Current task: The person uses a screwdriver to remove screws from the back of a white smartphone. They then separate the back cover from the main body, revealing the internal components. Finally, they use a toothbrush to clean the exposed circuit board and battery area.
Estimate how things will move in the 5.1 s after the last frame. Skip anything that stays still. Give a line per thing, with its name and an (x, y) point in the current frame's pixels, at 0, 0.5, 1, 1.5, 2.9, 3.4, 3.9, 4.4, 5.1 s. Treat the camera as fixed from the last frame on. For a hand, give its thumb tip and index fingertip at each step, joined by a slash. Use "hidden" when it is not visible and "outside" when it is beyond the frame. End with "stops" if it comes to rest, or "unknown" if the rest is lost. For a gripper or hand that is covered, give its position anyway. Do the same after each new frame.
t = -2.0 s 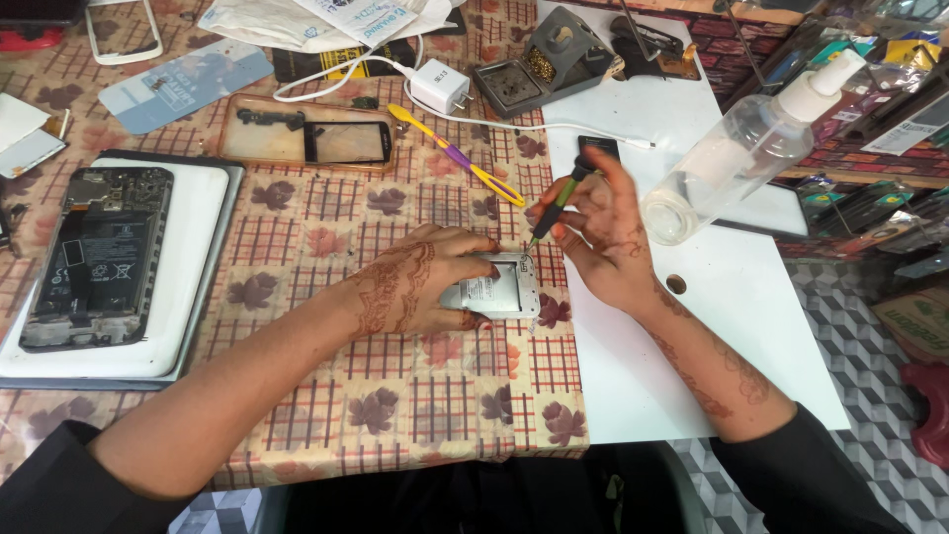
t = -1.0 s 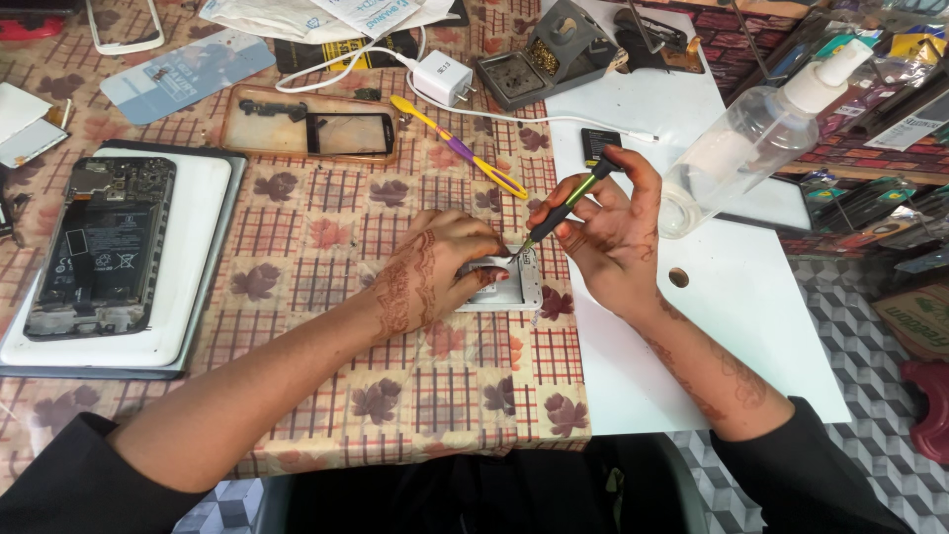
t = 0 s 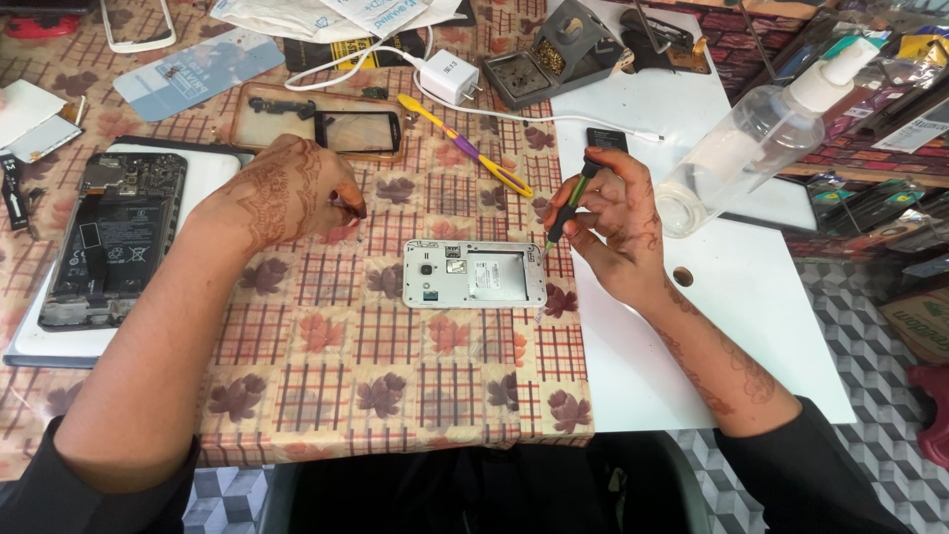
left hand: (338, 219)/(355, 207) (338, 232)/(357, 214) (344, 232)/(361, 217) (365, 253)/(367, 213) (351, 235)/(357, 218) (349, 236)/(363, 207) (367, 217)/(375, 207) (462, 317)/(486, 246) (458, 316)/(483, 265)
right hand: (569, 229)/(591, 152) (553, 241)/(571, 188) (554, 247)/(581, 187) (549, 247)/(578, 174) (557, 239)/(580, 171) (555, 234)/(578, 168) (559, 227)/(579, 160) (567, 231)/(585, 161) (569, 230)/(610, 163)

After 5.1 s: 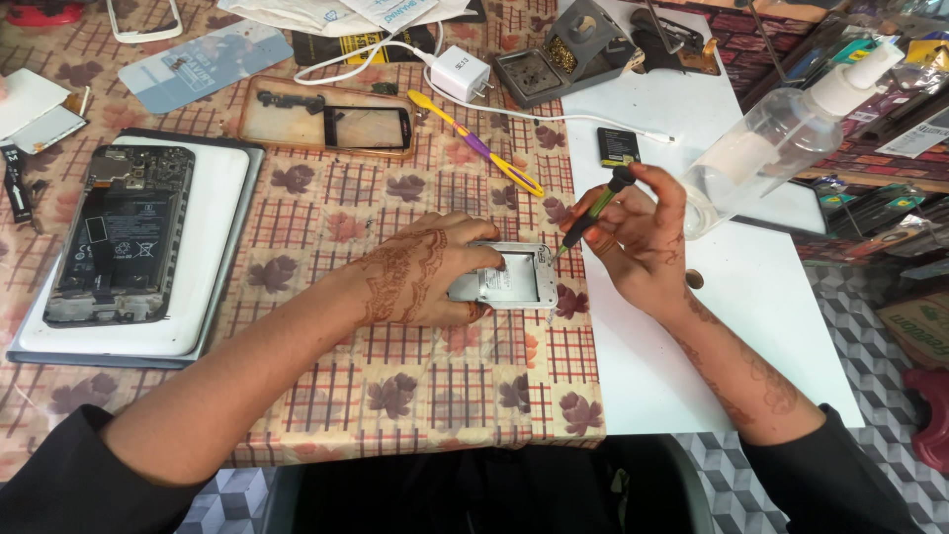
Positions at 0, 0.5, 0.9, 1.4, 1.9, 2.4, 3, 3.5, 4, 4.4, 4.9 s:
white smartphone: (488, 276) (502, 277) (505, 275) (508, 273) (508, 271) (508, 271) (510, 270) (508, 277) stops
left hand: (470, 317)/(495, 266) (498, 309)/(518, 270) (513, 298)/(526, 268) (514, 312)/(519, 283) (505, 320)/(531, 285) (503, 324)/(528, 288) (499, 322)/(526, 288) (507, 321)/(530, 264) (509, 317)/(529, 266) (512, 307)/(529, 265) (514, 308)/(530, 265)
right hand: (584, 233)/(631, 166) (588, 230)/(630, 172) (587, 229)/(626, 171) (592, 230)/(633, 174) (591, 232)/(633, 177) (590, 231)/(634, 177) (589, 232)/(653, 167) (583, 240)/(625, 173) (600, 226)/(652, 158) (595, 228)/(644, 160) (594, 231)/(637, 163)

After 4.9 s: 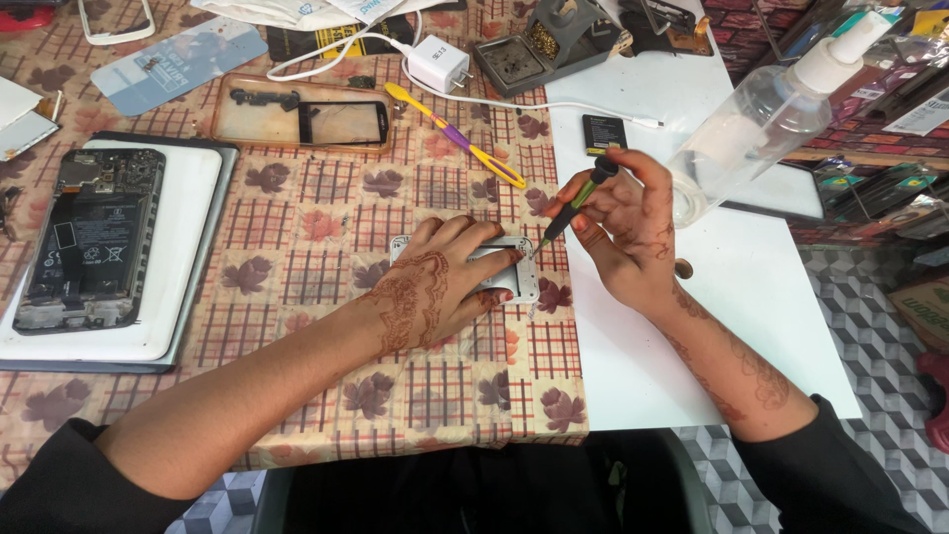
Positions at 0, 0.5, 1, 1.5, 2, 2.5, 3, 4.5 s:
black and green screwdriver: (574, 205) (564, 209) (563, 206) (563, 205) (564, 204) (565, 200) (583, 185) (548, 238)
white smartphone: (492, 273) (492, 272) (494, 273) (494, 273) (496, 272) (495, 271) (493, 270) (473, 280)
left hand: (498, 303)/(513, 259) (496, 302)/(518, 261) (487, 308)/(519, 260) (485, 309)/(518, 262) (486, 309)/(518, 262) (488, 306)/(519, 262) (485, 307)/(518, 260) (502, 279)/(500, 267)
right hand: (574, 222)/(613, 153) (554, 237)/(589, 175) (555, 229)/(593, 160) (561, 232)/(590, 160) (555, 240)/(591, 167) (550, 228)/(596, 146) (582, 212)/(628, 124) (528, 257)/(542, 210)

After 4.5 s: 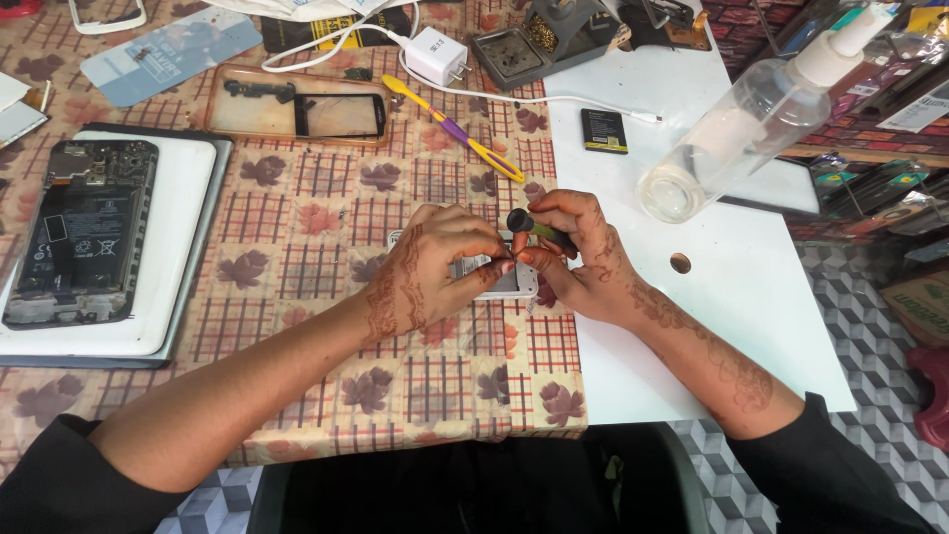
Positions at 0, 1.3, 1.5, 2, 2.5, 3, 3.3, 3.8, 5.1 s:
black and green screwdriver: (547, 234) (539, 237) (536, 241) (537, 235) (552, 221) (564, 219) (566, 231) (556, 233) (565, 234)
white smartphone: (477, 268) (477, 268) (477, 268) (477, 268) (477, 268) (477, 268) (477, 268) (477, 268) (457, 266)
left hand: (502, 276)/(499, 263) (493, 254)/(494, 241) (492, 254)/(491, 240) (493, 265)/(492, 250) (471, 288)/(488, 273) (405, 189)/(410, 204) (329, 221)/(325, 189) (329, 224)/(332, 185) (425, 311)/(443, 224)
right hand: (527, 253)/(542, 206) (521, 250)/(541, 207) (517, 254)/(536, 210) (521, 246)/(542, 202) (545, 233)/(555, 185) (560, 243)/(569, 185) (584, 250)/(575, 200) (575, 261)/(555, 215) (565, 245)/(592, 202)

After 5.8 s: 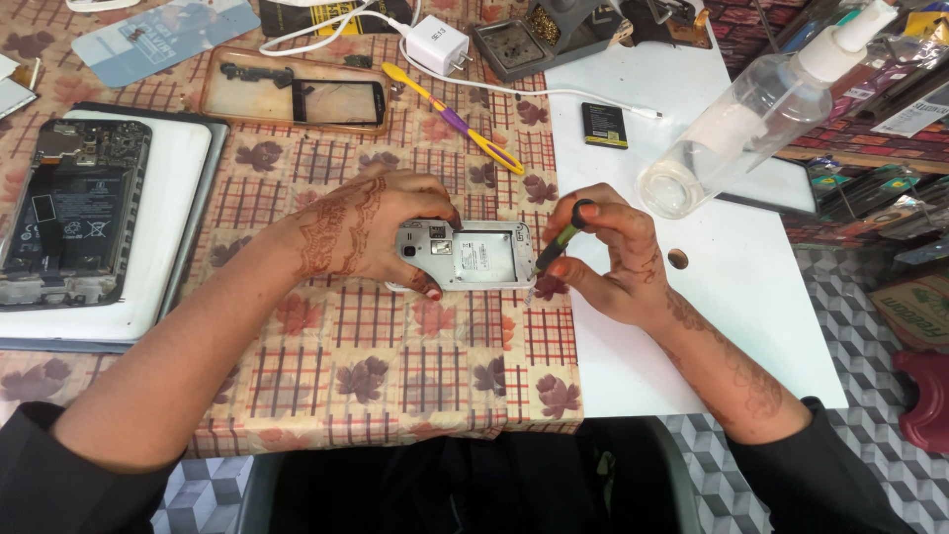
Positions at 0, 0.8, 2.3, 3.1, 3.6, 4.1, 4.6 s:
black and green screwdriver: (562, 239) (568, 233) (562, 220) (560, 219) (563, 221) (568, 220) (585, 197)
left hand: (428, 307)/(449, 227) (426, 306)/(453, 218) (426, 307)/(450, 226) (425, 304)/(450, 228) (427, 303)/(451, 225) (482, 298)/(502, 271) (468, 255)/(474, 246)
right hand: (551, 273)/(582, 216) (559, 259)/(608, 185) (569, 241)/(603, 155) (560, 237)/(584, 169) (565, 240)/(593, 178) (569, 230)/(612, 166) (581, 208)/(631, 147)

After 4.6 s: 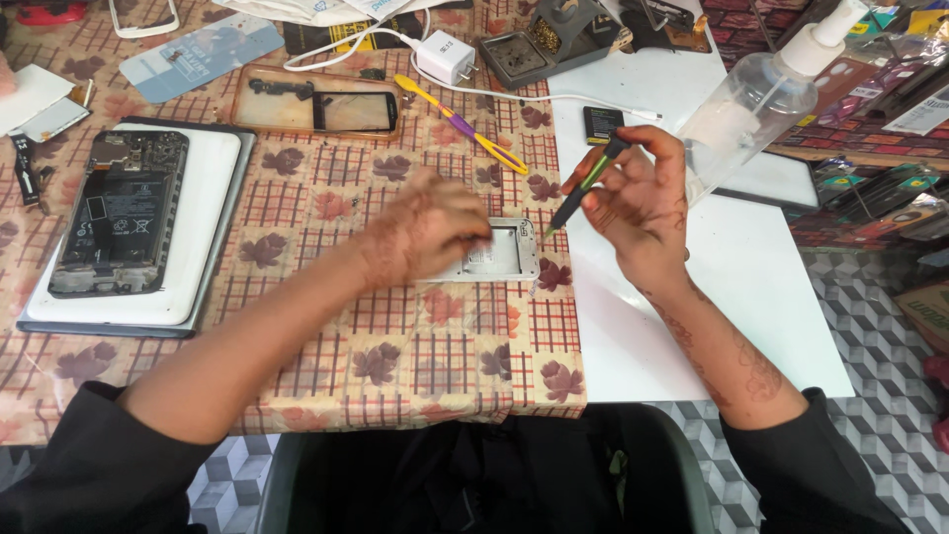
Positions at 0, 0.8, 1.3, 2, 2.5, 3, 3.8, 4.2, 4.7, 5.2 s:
black and green screwdriver: (583, 187) (561, 206) (566, 203) (539, 186) (539, 186) (539, 186) (539, 186) (539, 186) (539, 186) hidden
white smartphone: (480, 251) (480, 251) (480, 251) (467, 249) (469, 246) (485, 245) (502, 241) stops
left hand: (477, 248)/(483, 240) (337, 207)/(361, 182) (337, 201)/(362, 186) (335, 193)/(353, 188) (344, 204)/(349, 193) (353, 199)/(365, 182) (494, 244)/(470, 212) (493, 241)/(475, 205) stops
right hand: (581, 199)/(625, 140) (563, 220)/(544, 206) (572, 216)/(556, 207) (517, 269)/(520, 211) (514, 283)/(516, 214) (526, 253)/(520, 217) (523, 240)/(520, 207) (522, 241)/(522, 207) (518, 238)/(523, 203) (509, 239)/(523, 202)

